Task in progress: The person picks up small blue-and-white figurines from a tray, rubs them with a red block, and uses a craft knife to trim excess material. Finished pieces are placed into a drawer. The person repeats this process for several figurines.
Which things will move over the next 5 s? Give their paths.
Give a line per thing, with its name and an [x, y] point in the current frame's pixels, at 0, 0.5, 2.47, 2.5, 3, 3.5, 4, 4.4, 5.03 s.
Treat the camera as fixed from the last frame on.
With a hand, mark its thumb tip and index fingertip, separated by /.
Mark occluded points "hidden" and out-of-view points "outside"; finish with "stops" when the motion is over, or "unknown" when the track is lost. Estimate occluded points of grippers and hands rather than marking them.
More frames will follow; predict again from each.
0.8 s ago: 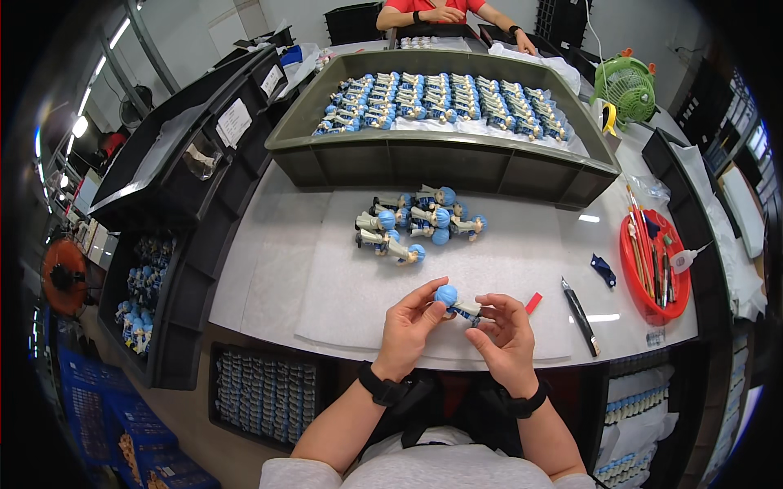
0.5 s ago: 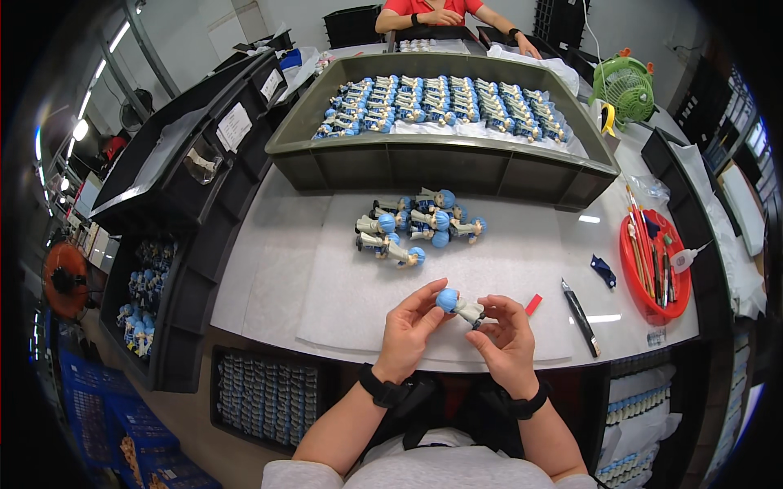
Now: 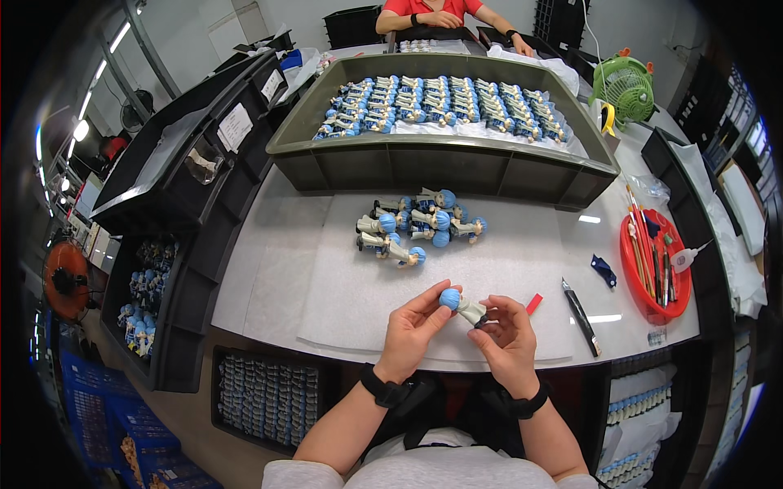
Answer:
blue-and-white figurine: [464, 307] [463, 307] [444, 317] [444, 317] [454, 318] [449, 315] [666, 389] [639, 465] hidden
left hand: [448, 310]/[449, 281] [451, 311]/[448, 280] [436, 307]/[448, 287] [437, 307]/[448, 287] [445, 314]/[447, 288] [440, 321]/[433, 294] [409, 291]/[413, 283] [439, 381]/[458, 363] [401, 380]/[381, 376]
right hand: [470, 335]/[489, 299] [468, 338]/[489, 299] [464, 346]/[481, 310] [465, 345]/[482, 310] [469, 338]/[479, 311] [459, 335]/[465, 314] [660, 396]/[671, 389] [634, 467]/[640, 464] [642, 428]/[649, 423]

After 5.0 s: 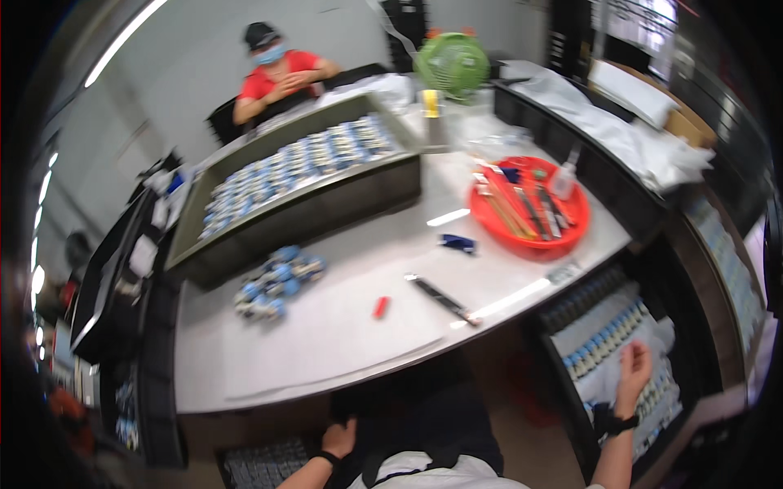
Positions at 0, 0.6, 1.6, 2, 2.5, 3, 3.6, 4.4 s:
white tissue: hidden hidden hidden hidden hidden hidden [484, 433] [554, 438]
left hand: [355, 422]/[340, 425] [384, 455]/[381, 466] [458, 441]/[457, 436] [449, 434]/[462, 426] [454, 432]/[463, 424] [457, 438]/[467, 429] [477, 449]/[477, 435] [535, 420]/[536, 424]
right hand: [621, 358]/[626, 348] [434, 409]/[425, 387] outside/[462, 476] [466, 460]/[471, 458] [472, 462]/[477, 455] [474, 484]/[477, 485] [477, 464]/[484, 463] [581, 445]/[576, 440]

